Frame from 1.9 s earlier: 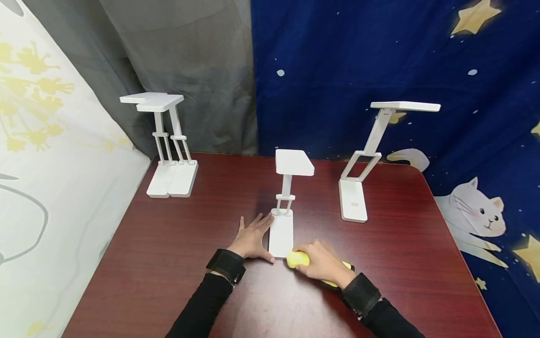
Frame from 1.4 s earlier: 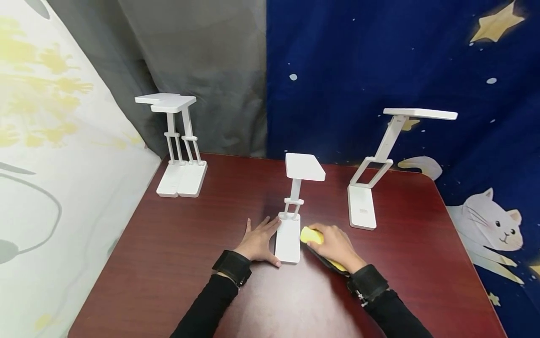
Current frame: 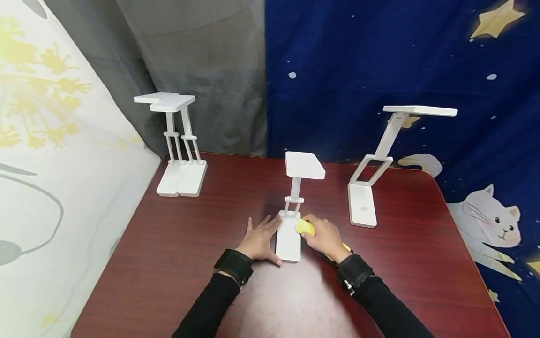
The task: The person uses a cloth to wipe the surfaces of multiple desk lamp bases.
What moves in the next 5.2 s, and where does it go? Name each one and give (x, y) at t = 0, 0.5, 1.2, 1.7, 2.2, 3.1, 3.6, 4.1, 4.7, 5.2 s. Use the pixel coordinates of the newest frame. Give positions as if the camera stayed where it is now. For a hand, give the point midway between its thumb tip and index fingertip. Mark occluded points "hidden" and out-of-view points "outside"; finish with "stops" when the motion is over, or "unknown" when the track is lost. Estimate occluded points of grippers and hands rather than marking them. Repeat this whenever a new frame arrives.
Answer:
yellow cleaning cloth pad: (317, 238) (319, 244) (321, 257) (320, 273) (302, 287) (295, 275) (301, 276) (312, 278) (330, 273) (301, 280)
right hand: (308, 228) (307, 236) (307, 252) (306, 269) (288, 288) (279, 272) (285, 271) (294, 272) (312, 265) (285, 277)

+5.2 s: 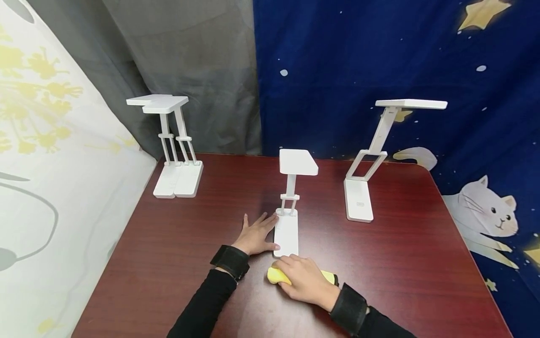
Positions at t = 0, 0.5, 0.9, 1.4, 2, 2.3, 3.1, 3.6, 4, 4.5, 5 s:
yellow cleaning cloth pad: (299, 277) (294, 272) (302, 273) (307, 274) (314, 275) (329, 265) (342, 255) (343, 256) (350, 257) stops
white folding desk lamp: (289, 196) (289, 196) (289, 196) (289, 196) (289, 196) (289, 196) (292, 195) (293, 195) (302, 190) (307, 186) (312, 178)
right hand: (282, 274) (279, 270) (284, 269) (291, 269) (298, 268) (312, 256) (328, 244) (331, 245) (337, 246) stops

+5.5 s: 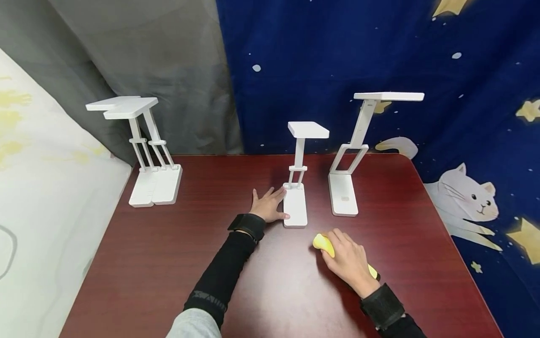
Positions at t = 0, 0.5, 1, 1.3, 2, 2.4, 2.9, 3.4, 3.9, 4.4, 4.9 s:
white folding desk lamp: (298, 168) (300, 163) (303, 159) stops

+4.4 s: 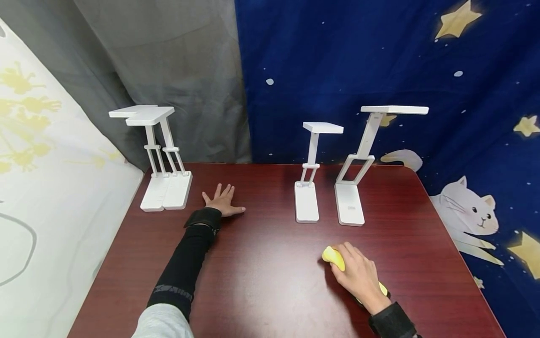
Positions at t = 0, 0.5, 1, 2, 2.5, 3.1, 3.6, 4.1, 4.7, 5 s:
yellow cleaning cloth pad: (350, 269) (351, 270) (349, 270) (345, 267) (344, 268) (347, 272) (348, 273) (348, 273) (340, 268) (331, 264)
white folding desk lamp: (170, 149) (170, 149) (170, 149) (171, 148) (177, 150) (193, 157) (206, 162) (222, 169) (248, 179) (258, 184)
left hand: (242, 197) (214, 196) (200, 197) (197, 195) (203, 197) (217, 206) (231, 212) (245, 219) (267, 233) (277, 239)
right hand: (338, 258) (339, 258) (337, 257) (333, 254) (333, 256) (334, 260) (336, 260) (336, 260) (328, 256) (319, 253)

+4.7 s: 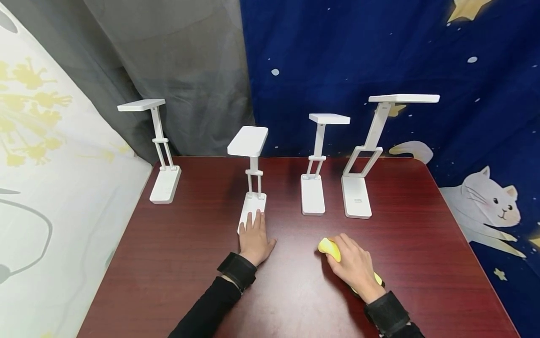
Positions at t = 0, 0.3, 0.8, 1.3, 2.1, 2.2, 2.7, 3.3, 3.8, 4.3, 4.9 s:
yellow cleaning cloth pad: (346, 261) (337, 257) (320, 249) (315, 242) (308, 233) (308, 233) (307, 234) (307, 235) (307, 241) (310, 246) (312, 255)
white folding desk lamp: (254, 172) (264, 176) (278, 183) (286, 189) (290, 193) stops
left hand: (273, 226) (282, 232) (294, 240) (303, 248) (305, 252) (301, 249) (282, 236) stops
right hand: (334, 249) (325, 245) (307, 238) (301, 231) (294, 225) (294, 225) (294, 226) (294, 228) (295, 233) (297, 238) (298, 248)

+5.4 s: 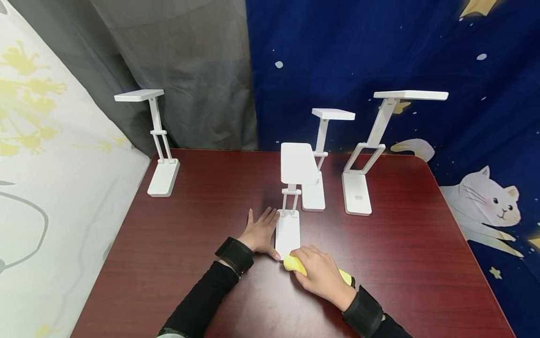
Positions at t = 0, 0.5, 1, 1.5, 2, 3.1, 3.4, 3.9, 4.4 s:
yellow cleaning cloth pad: (314, 270) (311, 261) (300, 230) (300, 241) (302, 254) (307, 274) (322, 247) (319, 230) (320, 237)
right hand: (298, 264) (294, 255) (285, 222) (285, 236) (286, 250) (292, 270) (306, 238) (308, 218) (307, 228)

